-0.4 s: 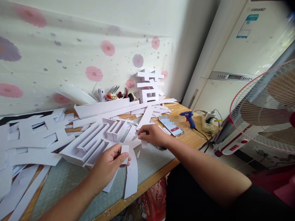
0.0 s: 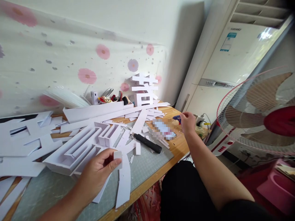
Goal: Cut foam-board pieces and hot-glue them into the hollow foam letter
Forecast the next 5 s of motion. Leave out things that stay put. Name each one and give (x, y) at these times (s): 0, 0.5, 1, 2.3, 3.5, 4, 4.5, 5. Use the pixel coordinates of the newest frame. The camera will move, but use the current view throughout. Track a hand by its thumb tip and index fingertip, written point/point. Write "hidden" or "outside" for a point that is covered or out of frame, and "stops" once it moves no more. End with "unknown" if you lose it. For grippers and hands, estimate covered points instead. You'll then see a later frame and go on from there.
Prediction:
blue hot glue gun: (178, 118) (181, 119) (137, 144) (135, 145) (135, 151) (140, 147) (141, 148) (144, 144)
small white foam-board piece: (118, 160) (120, 158) (109, 154) (109, 158) (103, 152) (105, 152) (107, 151) (108, 151)
left hand: (122, 158)/(120, 162) (117, 154)/(117, 154) (106, 146)/(105, 145) (105, 148)/(105, 148) (100, 144)/(98, 144) (102, 144)/(98, 144) unknown
right hand: (181, 113)/(179, 114) (180, 118)/(181, 119) (137, 156)/(139, 150) (137, 155)/(140, 154) (138, 162)/(145, 159) (141, 159)/(145, 154) (143, 155)/(145, 152) (144, 153)/(146, 151)

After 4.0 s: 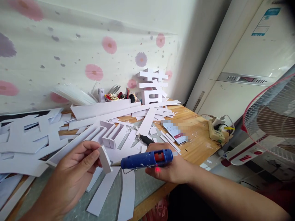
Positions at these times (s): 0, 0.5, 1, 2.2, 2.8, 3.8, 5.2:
blue hot glue gun: (147, 160) (146, 161) (151, 157) (161, 154) (159, 155) stops
small white foam-board piece: (105, 160) (108, 158) (110, 157) (107, 152) (107, 151) (108, 145) (110, 143)
right hand: (146, 173)/(152, 167) (150, 167)/(153, 163) (151, 165)/(153, 163) (150, 163)/(156, 164) (148, 164)/(153, 166) (148, 161)/(153, 162) (149, 160)/(152, 159)

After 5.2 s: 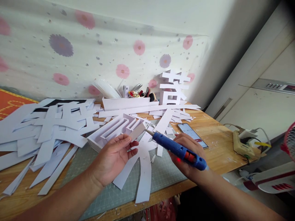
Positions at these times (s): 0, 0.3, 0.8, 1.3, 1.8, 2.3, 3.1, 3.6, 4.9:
blue hot glue gun: (179, 150) (181, 148) (182, 137) (183, 137) (181, 138) stops
small white foam-board piece: (137, 131) (138, 133) (137, 139) (135, 142) (136, 144) (134, 145) stops
left hand: (130, 138)/(130, 136) (133, 137)/(130, 137) (129, 136)/(127, 138) (131, 138)/(130, 139) (135, 138)/(136, 142) (131, 138)/(134, 143) (130, 138)/(135, 139) (130, 138)/(134, 141) (129, 140)/(132, 142)
right hand: (170, 153)/(173, 152) (172, 151)/(174, 151) (175, 143)/(179, 145) (175, 143)/(180, 146) (172, 144)/(176, 144) (172, 144)/(177, 145) stops

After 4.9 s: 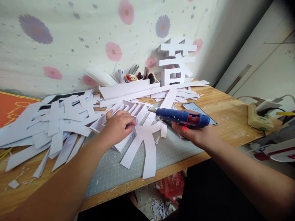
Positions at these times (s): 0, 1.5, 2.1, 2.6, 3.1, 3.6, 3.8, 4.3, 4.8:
blue hot glue gun: (183, 117) (212, 105) (218, 106) (217, 104) (223, 103) (215, 103) (214, 103) (190, 117) (179, 121)
small white foam-board piece: (164, 131) (164, 131) (164, 131) (164, 131) (164, 131) (165, 133) (164, 134) (146, 121) (140, 119)
left hand: (130, 125)/(134, 128) (130, 124)/(135, 125) (131, 125)/(134, 127) (133, 124)/(140, 119) (162, 133)/(166, 128) (160, 133)/(167, 129) (161, 133)/(164, 133) (141, 120)/(142, 120) (134, 116)/(135, 118)
right hand: (172, 126)/(178, 127) (198, 114)/(202, 116) (205, 115)/(206, 116) (204, 113)/(207, 114) (207, 112)/(208, 113) (201, 112)/(199, 112) (199, 112)/(198, 111) (182, 126)/(183, 125) (172, 130)/(176, 130)

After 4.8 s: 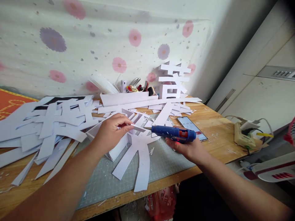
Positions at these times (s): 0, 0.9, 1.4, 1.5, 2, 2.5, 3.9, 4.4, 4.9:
blue hot glue gun: (173, 133) (168, 136) (173, 133) (173, 134) (169, 136) (169, 137) (182, 134) (179, 135) (179, 134)
small white foam-board piece: (138, 128) (134, 134) (135, 130) (137, 130) (138, 133) (138, 134) (140, 127) stops
left hand: (133, 126)/(133, 128) (138, 132)/(139, 134) (130, 125)/(132, 127) (132, 125)/(133, 127) (136, 130)/(138, 132) (137, 131)/(138, 132) (132, 125)/(131, 124) stops
right hand: (166, 142)/(170, 142) (165, 145)/(169, 144) (167, 141)/(171, 141) (167, 141)/(171, 141) (165, 144)/(172, 144) (166, 144)/(169, 144) (174, 141)/(181, 145) (172, 143)/(178, 144) (172, 142)/(178, 144)

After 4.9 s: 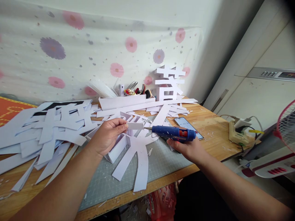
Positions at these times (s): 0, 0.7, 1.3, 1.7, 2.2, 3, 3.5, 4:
blue hot glue gun: (174, 133) (186, 121) (213, 118) (207, 122) stops
small white foam-board piece: (135, 126) (131, 120) (128, 119) (131, 122) (128, 123) (132, 131) stops
left hand: (130, 126)/(129, 125) (128, 122)/(124, 120) (122, 118)/(120, 117) (125, 122)/(126, 121) (126, 123)/(125, 124) (122, 127)/(129, 125) (123, 128)/(130, 126) (122, 129)/(132, 127)
right hand: (168, 141)/(174, 143) (181, 128)/(184, 126) (209, 120)/(211, 120) (197, 114)/(196, 114) (130, 125)/(133, 128) (137, 132)/(137, 133) stops

